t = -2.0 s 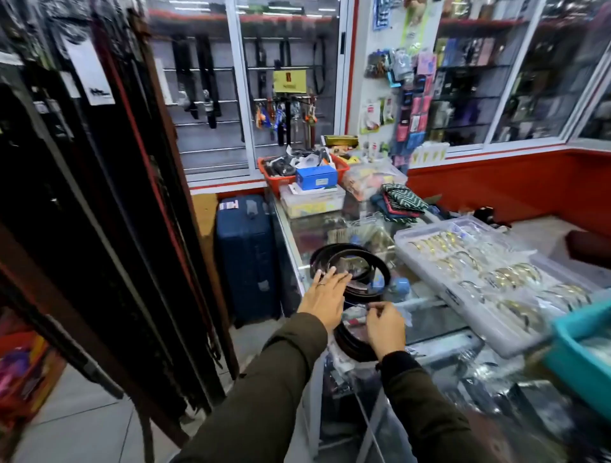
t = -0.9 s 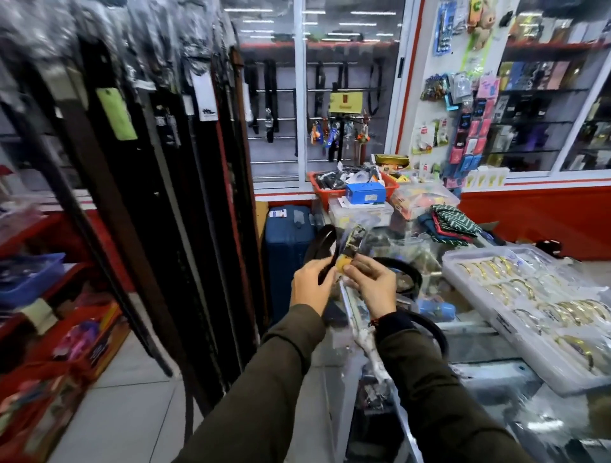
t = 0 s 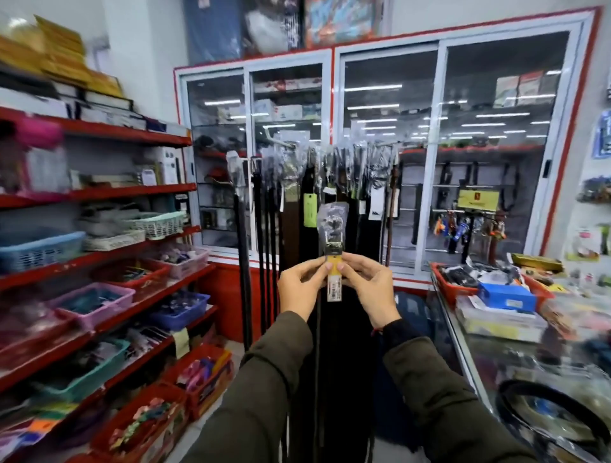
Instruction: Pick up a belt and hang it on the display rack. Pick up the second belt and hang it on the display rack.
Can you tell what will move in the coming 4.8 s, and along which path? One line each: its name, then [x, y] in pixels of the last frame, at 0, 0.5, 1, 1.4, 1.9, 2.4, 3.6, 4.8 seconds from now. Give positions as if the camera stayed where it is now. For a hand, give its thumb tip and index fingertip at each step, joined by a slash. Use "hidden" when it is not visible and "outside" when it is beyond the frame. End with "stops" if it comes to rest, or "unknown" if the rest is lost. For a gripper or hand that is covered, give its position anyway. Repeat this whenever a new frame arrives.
dark belt with yellow barcode tag: [333, 320] [280, 257] [271, 250] [278, 257] stops
dark belt with yellow and white tag: outside outside outside outside outside outside outside [328, 312]
left hand: [329, 267]/[325, 262] [269, 178]/[268, 175] [262, 164]/[265, 170] [269, 185]/[269, 181] [313, 273]/[310, 245] [447, 412]/[445, 380] outside/[567, 462] [326, 242]/[322, 234]
right hand: [340, 266]/[341, 256] [282, 175]/[282, 169] [276, 159]/[275, 166] [288, 181]/[287, 180] [348, 267]/[352, 247] [491, 424]/[500, 406] outside [337, 243]/[338, 233]

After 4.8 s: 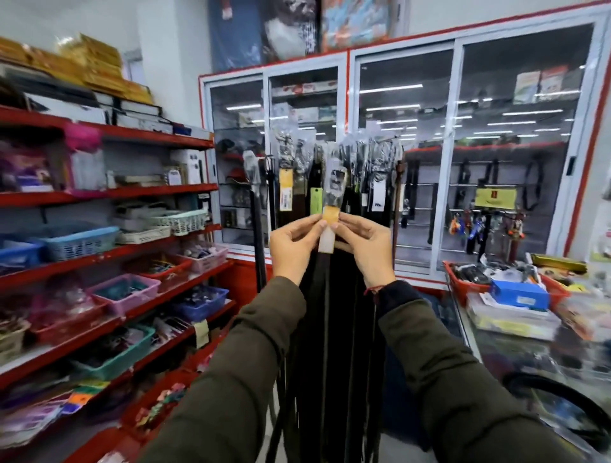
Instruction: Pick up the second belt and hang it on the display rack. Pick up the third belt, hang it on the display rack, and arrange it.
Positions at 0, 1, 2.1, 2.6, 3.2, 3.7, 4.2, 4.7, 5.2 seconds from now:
dark belt with yellow and white tag: [323, 286] [273, 237] [293, 234] stops
black belt with orange-tagged buckle: [554, 406] [554, 406] [554, 406] [552, 396] [533, 397] [493, 392] [441, 371] [414, 281] [398, 246]
left hand: [324, 226]/[321, 220] [267, 163]/[268, 164] [363, 296]/[364, 271] [498, 392]/[507, 371] [545, 429]/[541, 425] [491, 388]/[487, 380] [432, 339]/[426, 324] [412, 215]/[404, 205] [403, 155]/[390, 157]
right hand: [334, 227]/[336, 219] [278, 167]/[280, 162] [394, 298]/[404, 282] [554, 434]/[573, 437] [560, 457]/[576, 457] [503, 397]/[507, 392] [446, 340]/[453, 327] [424, 221]/[430, 202] [414, 165]/[417, 157]

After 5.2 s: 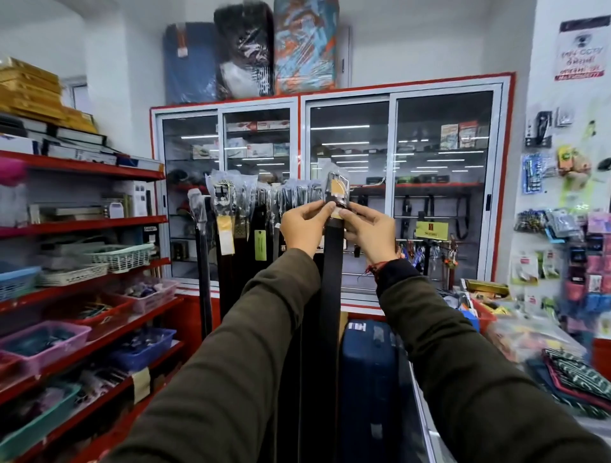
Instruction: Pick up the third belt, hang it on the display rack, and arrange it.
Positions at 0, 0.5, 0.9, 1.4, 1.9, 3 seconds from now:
left hand: [333, 205]/[323, 205] [330, 221]/[322, 217] [321, 230]/[315, 199] [314, 231]/[311, 200] [250, 221]/[244, 190] [232, 239]/[227, 209]
right hand: [343, 215]/[347, 207] [344, 226]/[345, 216] [334, 226]/[345, 197] [322, 227]/[331, 202] [276, 224]/[285, 195] [239, 237]/[240, 209]

